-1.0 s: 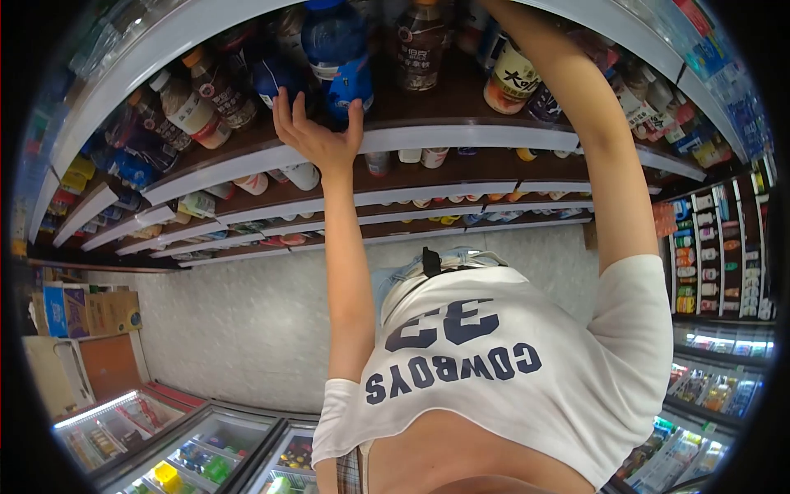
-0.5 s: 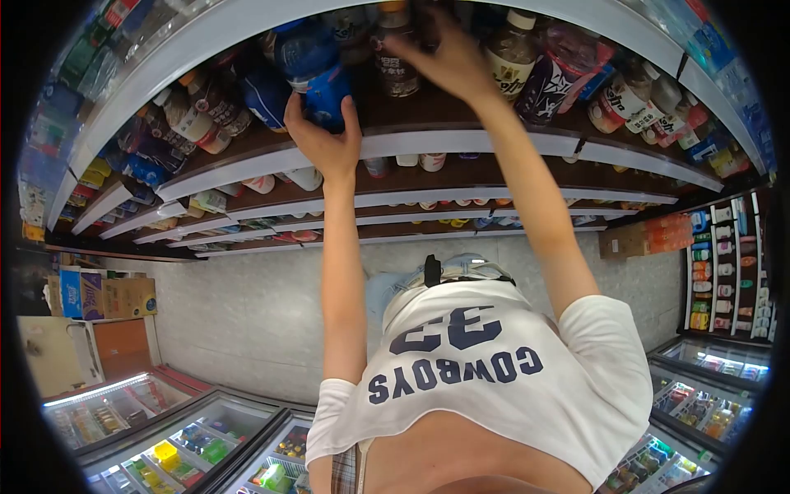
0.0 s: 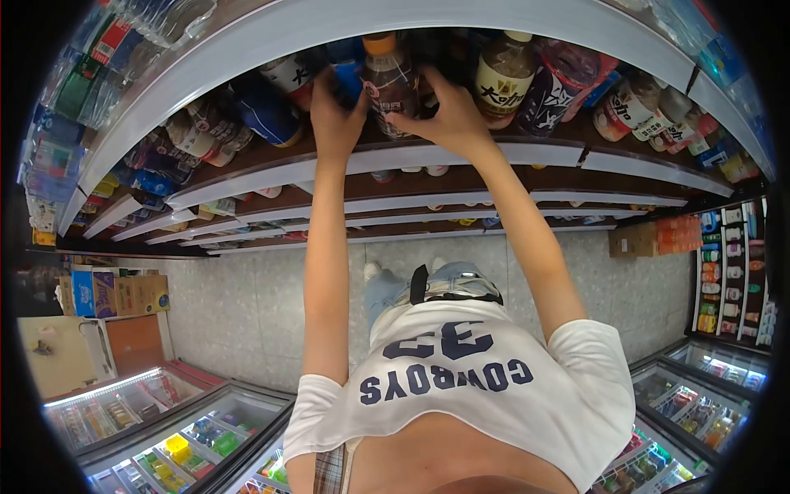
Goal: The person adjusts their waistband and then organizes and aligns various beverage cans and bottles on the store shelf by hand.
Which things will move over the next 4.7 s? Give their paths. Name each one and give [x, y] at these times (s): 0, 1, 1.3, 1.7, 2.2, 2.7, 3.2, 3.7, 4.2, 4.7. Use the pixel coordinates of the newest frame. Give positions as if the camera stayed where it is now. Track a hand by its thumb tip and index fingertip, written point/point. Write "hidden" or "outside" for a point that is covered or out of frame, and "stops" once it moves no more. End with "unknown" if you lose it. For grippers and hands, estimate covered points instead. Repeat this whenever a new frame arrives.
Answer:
bright blue drink bottle: [347, 72] [374, 70] [374, 70] [350, 75] [331, 77] [334, 77] [366, 58] stops
brown drink bottle with orange cap: [390, 88] [312, 77] [319, 69] stops
coffee bottle with white and red label: hidden hidden hidden hidden [386, 47] [418, 91] [424, 90] [398, 85] [303, 105] [288, 101]
left hand: [366, 90]/[336, 70] [300, 116]/[240, 113] [303, 114]/[241, 111] [347, 117]/[283, 98] [360, 104]/[304, 84] [352, 106]/[305, 96] [381, 85]/[363, 83] [308, 132]/[293, 127] [281, 123]/[232, 116] [288, 126]/[234, 116]
right hand: [389, 118]/[410, 71] [311, 98]/[328, 55] [377, 66]/[404, 46] [357, 79]/[389, 51] [364, 11]/outside [413, 88]/[428, 23] [442, 132]/[457, 95] [390, 119]/[426, 67] [306, 139]/[335, 90] [309, 120]/[334, 88]

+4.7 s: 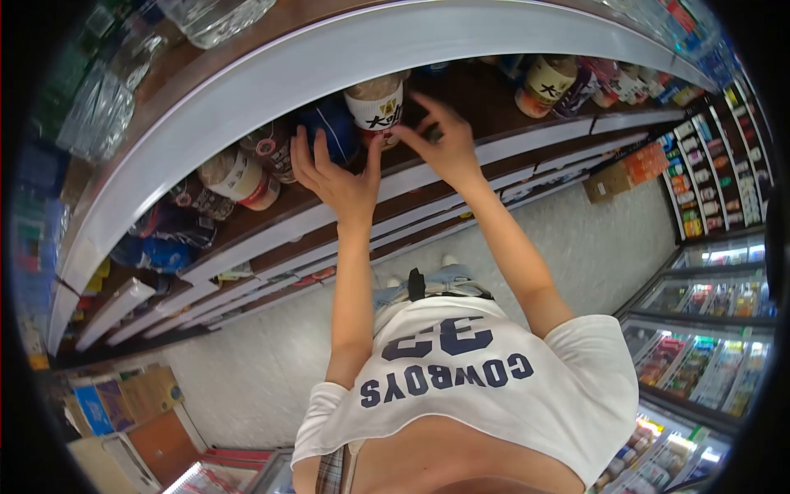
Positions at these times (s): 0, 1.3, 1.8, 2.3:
bright blue drink bottle: [436, 67] [436, 67] [485, 61] [526, 60]
coffee bottle with pale yellow label: [546, 85] [454, 64] [476, 68] hidden
brown drink bottle with orange cap: hidden hidden [517, 89] [452, 87]
left hand: [380, 137]/[318, 128] [482, 103]/[462, 88] [516, 102]/[479, 82] [486, 108]/[426, 80]
right hand: [403, 128]/[422, 93] [471, 15]/outside [516, 51]/[512, 23] [523, 74]/[557, 53]

